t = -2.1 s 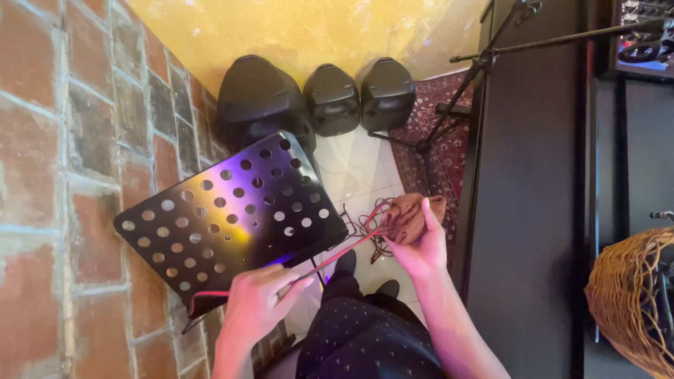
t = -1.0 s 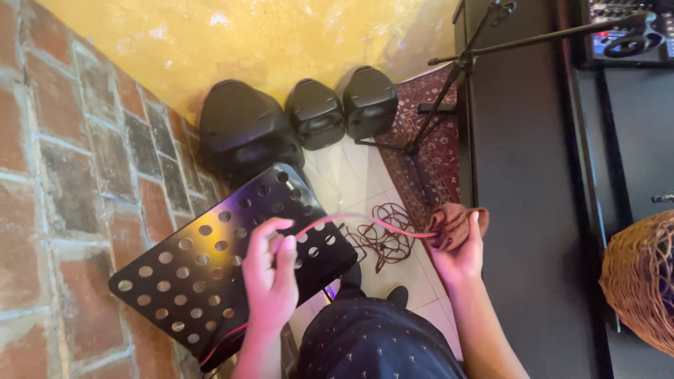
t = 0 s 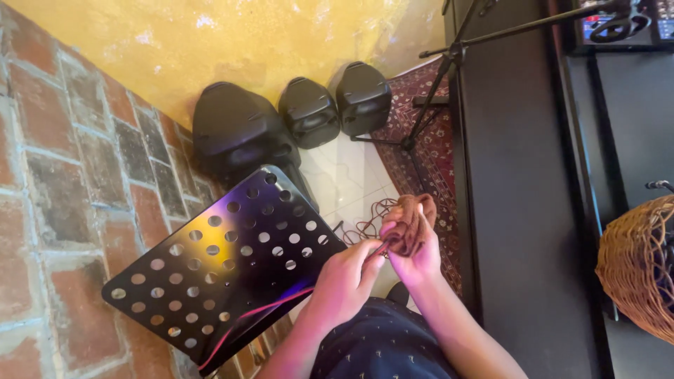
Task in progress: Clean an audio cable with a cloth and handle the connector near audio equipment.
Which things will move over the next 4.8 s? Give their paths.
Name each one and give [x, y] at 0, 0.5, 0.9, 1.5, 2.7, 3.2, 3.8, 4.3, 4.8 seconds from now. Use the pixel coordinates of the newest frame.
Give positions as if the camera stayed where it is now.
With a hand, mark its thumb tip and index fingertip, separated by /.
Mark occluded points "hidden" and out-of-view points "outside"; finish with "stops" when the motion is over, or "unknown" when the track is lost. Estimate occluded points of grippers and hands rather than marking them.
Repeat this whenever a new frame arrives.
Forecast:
brown cleaning cloth: [411, 223] [447, 213] [403, 226] [400, 241] [403, 243] [404, 247] [445, 236] [450, 233] [445, 237]
red and black audio cable: [377, 244] [358, 249] [357, 254] [367, 274] [366, 275] [377, 270] [381, 281] [373, 274] [383, 257]
left hand: [381, 258]/[381, 244] [289, 284]/[275, 281] [346, 271]/[330, 236] [359, 285]/[341, 301] [368, 289]/[362, 276] [384, 280]/[374, 285] [336, 307]/[320, 315] [296, 312]/[287, 319] [344, 293]/[324, 263]
right hand: [421, 206]/[406, 201] [462, 199]/[456, 200] [412, 210]/[387, 215] [409, 224]/[398, 220] [410, 225]/[400, 224] [412, 228]/[399, 233] [459, 217]/[446, 218] stops

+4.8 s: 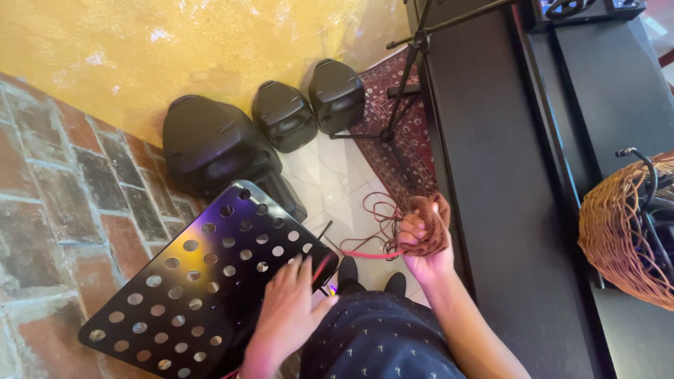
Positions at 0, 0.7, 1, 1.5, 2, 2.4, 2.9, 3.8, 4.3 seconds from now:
brown cleaning cloth: [428, 224] [406, 235] [432, 220] [437, 218] [433, 228] [411, 236] [435, 231] [393, 245] [391, 267]
red and black audio cable: [369, 254] [379, 269] [394, 271] [381, 266] [385, 275] [385, 253] [390, 266] [360, 268] [360, 236]
left hand: [334, 295]/[311, 267] [396, 284]/[378, 288] [392, 304]/[369, 311] [321, 335]/[311, 333] [359, 301]/[353, 286] [389, 265]/[388, 272] [362, 292]/[352, 300] [364, 289]/[349, 278] [355, 247]/[343, 263]
right hand: [438, 202]/[427, 206] [411, 214]/[399, 215] [444, 204]/[444, 197] [451, 199]/[442, 206] [446, 208]/[440, 202] [422, 219]/[401, 216] [451, 213]/[439, 218] [395, 227]/[394, 218] [397, 250]/[387, 237]

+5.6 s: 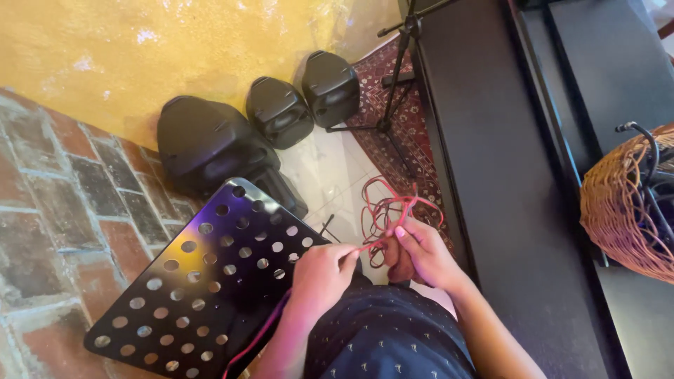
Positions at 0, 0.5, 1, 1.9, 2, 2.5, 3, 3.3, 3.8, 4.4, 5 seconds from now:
brown cleaning cloth: [399, 261] [389, 272] [401, 275] [418, 265] [412, 268] [398, 278] [364, 310] [364, 306] [349, 322] [342, 341] [360, 310]
red and black audio cable: [383, 226] [379, 224] [379, 228] [373, 235] [365, 240] [359, 257] [328, 289] [329, 285] [314, 302] [306, 332] [323, 301]
left hand: [355, 251]/[357, 248] [373, 259]/[381, 239] [369, 256]/[360, 252] [345, 263]/[336, 262] [339, 272]/[331, 271] [345, 305]/[337, 303] [300, 330]/[291, 327] [315, 328]/[307, 325] [285, 371]/[279, 359] outside [317, 353]/[314, 347]
right hand: [398, 230]/[387, 237] [389, 249]/[377, 222] [392, 250]/[387, 246] [418, 229]/[410, 237] [409, 233]/[401, 240] [388, 244]/[380, 252] [344, 288]/[347, 295] [343, 279]/[346, 289] [324, 299]/[325, 308] [312, 312]/[316, 321] [338, 284]/[335, 290]

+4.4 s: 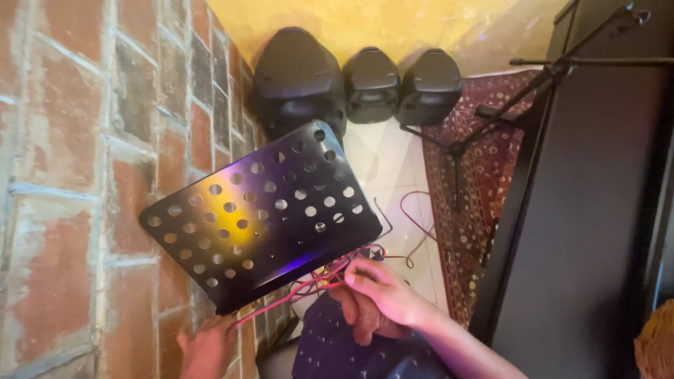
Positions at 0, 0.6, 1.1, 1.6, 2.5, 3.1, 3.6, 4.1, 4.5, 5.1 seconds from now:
brown cleaning cloth: [363, 314] [394, 297] [510, 307] [591, 325] [548, 265] outside outside [632, 271] [552, 273] outside
red and black audio cable: [314, 286] [350, 269] [454, 216] [533, 243] [558, 190] [568, 227] [560, 230] [595, 186] [587, 231] [598, 241]
left hand: [237, 329]/[237, 323] [313, 310]/[311, 303] [423, 279]/[411, 232] [505, 256]/[495, 245] [545, 214]/[540, 219] [442, 254]/[426, 247] [430, 275]/[426, 273] [540, 272]/[574, 222] [611, 252]/[644, 238] [470, 234]/[470, 232]
right hand: [348, 274]/[347, 283] [385, 262]/[377, 266] [542, 275]/[522, 264] [654, 294]/[595, 274] [570, 224]/[546, 221] outside outside outside/[672, 215] [581, 231]/[618, 222] outside

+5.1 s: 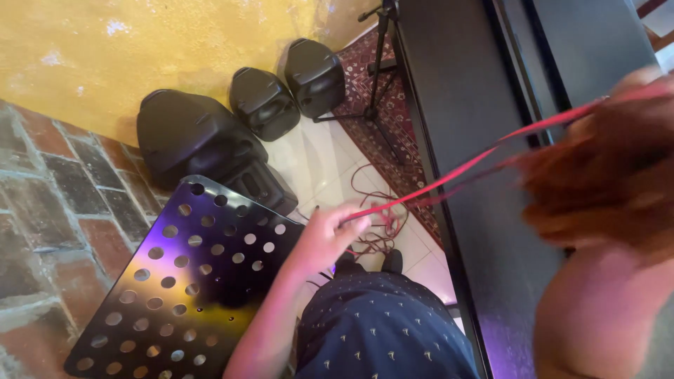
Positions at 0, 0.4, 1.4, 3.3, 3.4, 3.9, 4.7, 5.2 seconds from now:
brown cleaning cloth: [600, 179] [640, 108] [410, 254] [491, 192] [469, 212] [415, 262] [451, 303] [460, 259]
red and black audio cable: [421, 192] [400, 175] [428, 173] [343, 144] [343, 136] [365, 133] [375, 205] [382, 202]
left hand: [364, 225]/[368, 221] [342, 264]/[341, 274] [402, 218]/[402, 162] [370, 235]/[364, 233] [377, 234]/[366, 227] [407, 224]/[404, 155] [342, 131]/[363, 135] [416, 257]/[429, 258]
right hand: [605, 197]/[564, 197] [651, 54]/[625, 71] [388, 207]/[389, 218] [451, 172]/[453, 136] [450, 153]/[444, 116] [400, 206]/[393, 214] [402, 260]/[417, 269] [436, 199]/[389, 219]

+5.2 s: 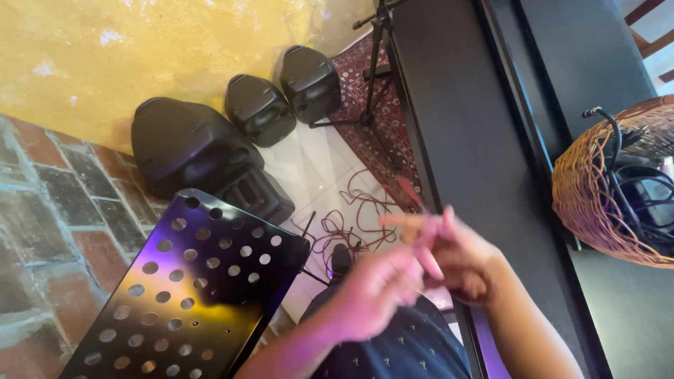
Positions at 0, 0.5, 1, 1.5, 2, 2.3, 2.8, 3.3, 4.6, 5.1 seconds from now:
brown cleaning cloth: [458, 268] [475, 343] [431, 212] [411, 199] [411, 213] [418, 197] [458, 171] [401, 215] [393, 240] [455, 180]
red and black audio cable: [379, 211] [400, 228] [410, 239] [376, 240] [388, 244] [389, 234] [394, 240] [378, 240] [366, 244] [386, 252]
left hand: [413, 268]/[426, 269] [352, 181]/[405, 197] [421, 249]/[425, 254] [376, 270]/[367, 283] [398, 277]/[396, 273] [393, 256]/[383, 269] [350, 321]/[338, 327] [391, 265]/[381, 268] [394, 276]/[379, 276] [327, 339]/[320, 353]
right hand: [434, 208]/[387, 226] [398, 305]/[416, 311] [465, 174]/[416, 180] [421, 156]/[414, 163] [424, 161]/[410, 168] [425, 147]/[415, 154] [477, 115]/[461, 125] [409, 168]/[397, 169] [396, 186]/[388, 197] [469, 127]/[455, 147]

